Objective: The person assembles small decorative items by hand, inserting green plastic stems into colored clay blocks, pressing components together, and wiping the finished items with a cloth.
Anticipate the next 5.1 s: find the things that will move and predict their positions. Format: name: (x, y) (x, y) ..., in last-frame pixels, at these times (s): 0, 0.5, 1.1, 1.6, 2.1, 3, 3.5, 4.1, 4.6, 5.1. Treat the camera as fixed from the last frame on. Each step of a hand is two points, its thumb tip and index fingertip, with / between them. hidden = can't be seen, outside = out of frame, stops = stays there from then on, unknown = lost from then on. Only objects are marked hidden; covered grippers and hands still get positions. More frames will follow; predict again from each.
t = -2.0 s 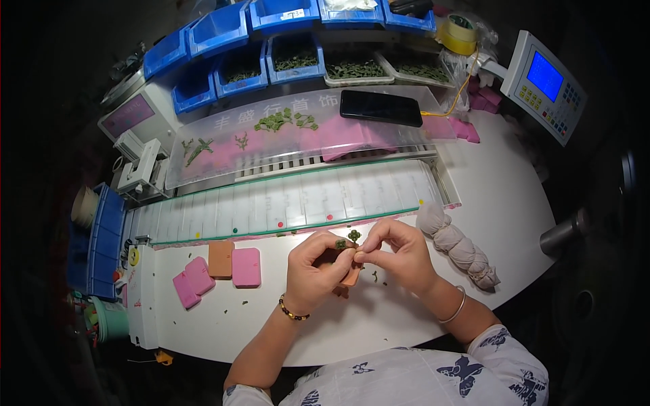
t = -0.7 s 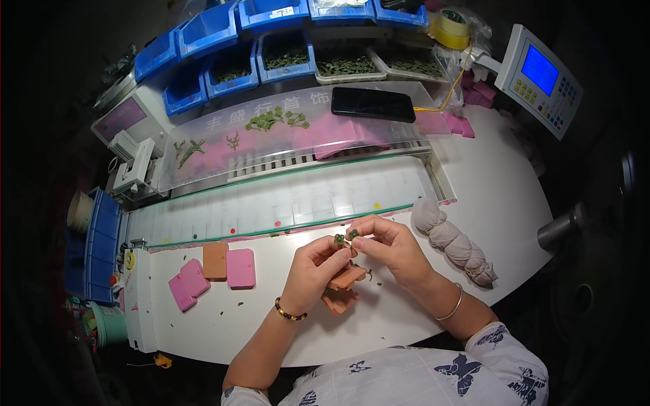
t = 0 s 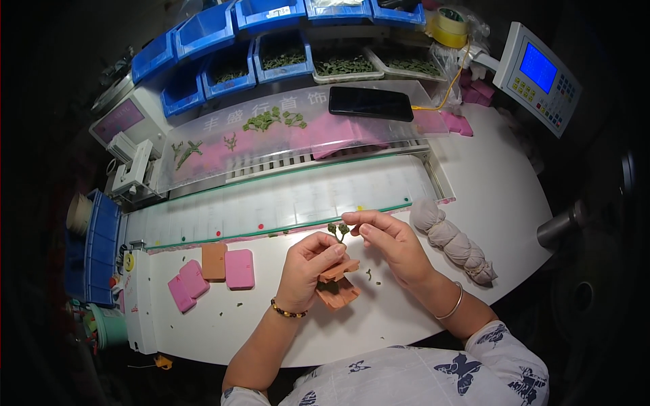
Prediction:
orange rubber mold: (338, 283) (339, 284) (341, 286) (344, 291) (299, 210) (330, 248) (319, 255) (337, 268) (329, 270) (313, 247)
green wax sprig: (338, 231) (339, 233) (344, 237) (350, 249) hidden hidden hidden hidden hidden hidden
twisted cloth pouch: (452, 242) (452, 242) (452, 242) (452, 242) (452, 242) (452, 242) (452, 242) (430, 202) (384, 249) (367, 292)
left hand: (339, 246)/(340, 248) (341, 248)/(339, 251) (345, 251)/(341, 253) (354, 259)/(349, 261) (306, 168)/(304, 173) (297, 221)/(337, 221) (278, 209)/(325, 211) (312, 225)/(351, 226) (298, 222)/(336, 217) (272, 239)/(300, 214)
right hand: (362, 231)/(347, 218) (363, 231)/(342, 226) (360, 234)/(340, 228) (353, 241)/(351, 248) (366, 218)/(362, 205) (348, 262)/(332, 248) (400, 253)/(394, 220) (433, 228)/(433, 184) (385, 260)/(364, 226) (376, 299)/(342, 280)

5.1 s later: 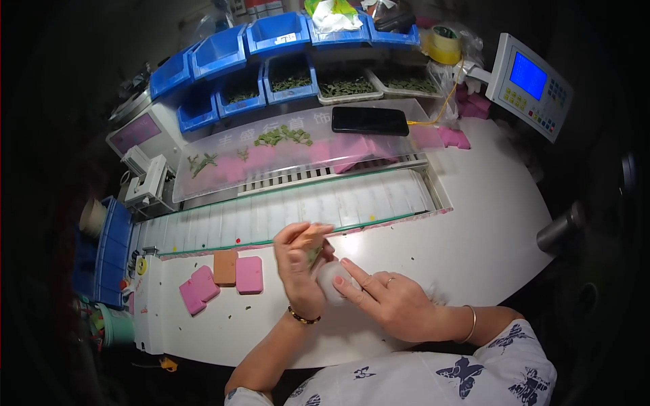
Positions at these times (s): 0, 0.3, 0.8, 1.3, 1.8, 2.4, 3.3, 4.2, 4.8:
orange rubber mold: (318, 251) (278, 244) (339, 262) (347, 266) (347, 269) (336, 278) (321, 299) stops
twisted cloth pouch: (366, 290) (424, 259) (445, 255) stops
large pink rubber mold: hidden hidden hidden hidden hidden hidden (359, 159) (373, 175) (342, 225)
left hand: (281, 243)/(307, 223) (245, 233)/(275, 221) (319, 247)/(338, 246) (306, 263)/(314, 246) (336, 285)/(332, 265) (326, 276)/(329, 265) (327, 258)/(320, 248) (347, 186)/(351, 166) (320, 199)/(323, 205)
right hand: (376, 302)/(344, 283) (423, 265)/(403, 236) (371, 265)/(364, 234) (355, 275)/(357, 257) (354, 282)/(359, 259) (366, 244)/(368, 242) (384, 157)/(383, 152) (413, 189)/(399, 159) (375, 230)/(376, 187)

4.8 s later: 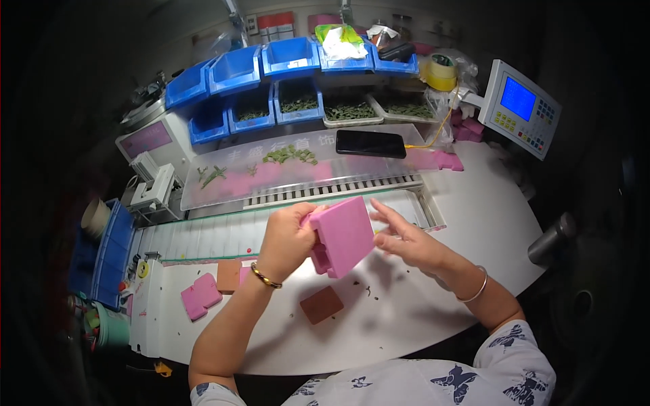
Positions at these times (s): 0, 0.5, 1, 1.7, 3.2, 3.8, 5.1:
large pink rubber mold: (343, 236) (353, 282) (366, 270) (344, 256) (175, 255) (147, 229) (145, 221)
left hand: (324, 211)/(327, 217) (311, 229)/(335, 257) (351, 284)/(346, 261) (331, 274)/(317, 252) (191, 279)/(165, 256) (158, 241)/(139, 231) (159, 211)/(147, 205)
right hand: (374, 239)/(374, 202) (363, 280)/(358, 268) (377, 287)/(381, 252) (359, 301)/(378, 234) (386, 287)/(385, 246) (404, 305)/(400, 287) (353, 318)/(339, 281)

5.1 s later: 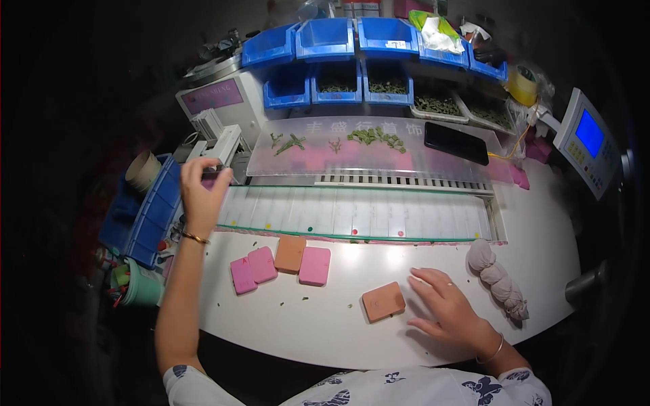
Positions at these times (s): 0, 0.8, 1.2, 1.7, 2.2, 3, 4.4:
orange rubber mold: (384, 301) (389, 299) (419, 268) (438, 257) (432, 265) (434, 263) (348, 207)
large pink rubber mold: (211, 182) (239, 165) stops
left hand: (227, 173)/(214, 165) (397, 232)/(394, 221) (392, 234)/(390, 227) (411, 269)/(415, 232) (333, 276)/(324, 255) (418, 281)/(421, 251) (332, 221)/(316, 205)
right hand: (413, 321)/(413, 281) (400, 315)/(398, 280) (421, 287)/(430, 248) (429, 275)/(447, 235) (420, 285)/(433, 247) (434, 275)/(442, 245) (417, 289)/(425, 284)

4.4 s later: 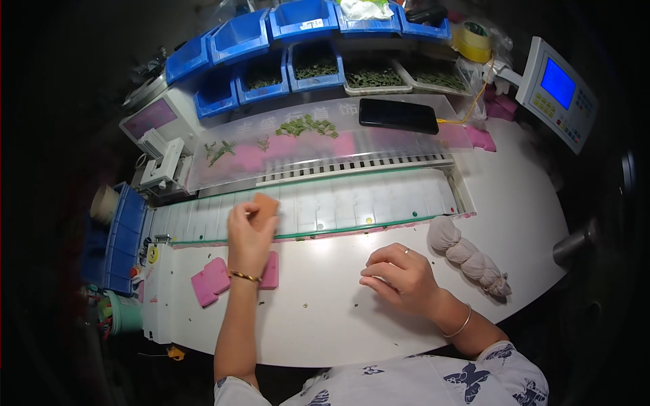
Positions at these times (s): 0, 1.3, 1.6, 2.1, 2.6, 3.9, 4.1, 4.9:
orange rubber mold: (264, 211) (174, 214) stops
small pink rubber mold: (268, 270) (348, 275) (368, 263) (378, 258) (368, 255) (352, 283) (354, 287) (367, 299)
green wax sprig: hidden hidden hidden hidden hidden (347, 278) (349, 282) (375, 248)
left hand: (273, 221)/(255, 207) (353, 297)/(332, 255) (367, 286)/(362, 235) (382, 285)/(375, 230) (368, 282)/(367, 227) (343, 247)/(362, 258) (342, 249)/(360, 257) (370, 264)/(381, 262)
right hand: (365, 280)/(372, 275) (364, 293)/(362, 252) (375, 283)/(372, 240) (389, 259)/(379, 231) (375, 275)/(375, 229) (361, 289)/(361, 246) (361, 286)/(361, 271) (391, 261)/(393, 258)

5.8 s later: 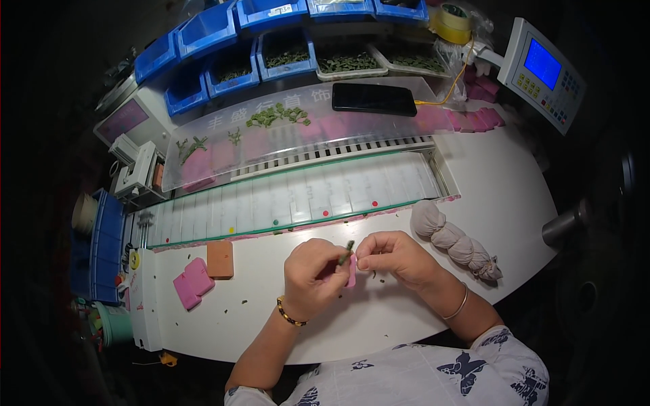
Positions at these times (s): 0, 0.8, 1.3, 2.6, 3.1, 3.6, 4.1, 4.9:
small pink rubber mold: (350, 272) (348, 297) (347, 296) (345, 290) (347, 289) (346, 287) (280, 153) (337, 244)
left hand: (342, 259)/(344, 257) (354, 266)/(359, 260) (351, 265)/(359, 254) (344, 257)/(344, 260) (350, 258)/(345, 258) (351, 258)/(347, 258) (285, 125)/(283, 129) (308, 222)/(345, 224)
right hand: (361, 265)/(360, 259) (364, 260)/(345, 245) (364, 262)/(346, 245) (365, 255)/(354, 221) (362, 257)/(353, 232) (363, 252)/(354, 227) (363, 243)/(357, 221) (351, 270)/(335, 259)

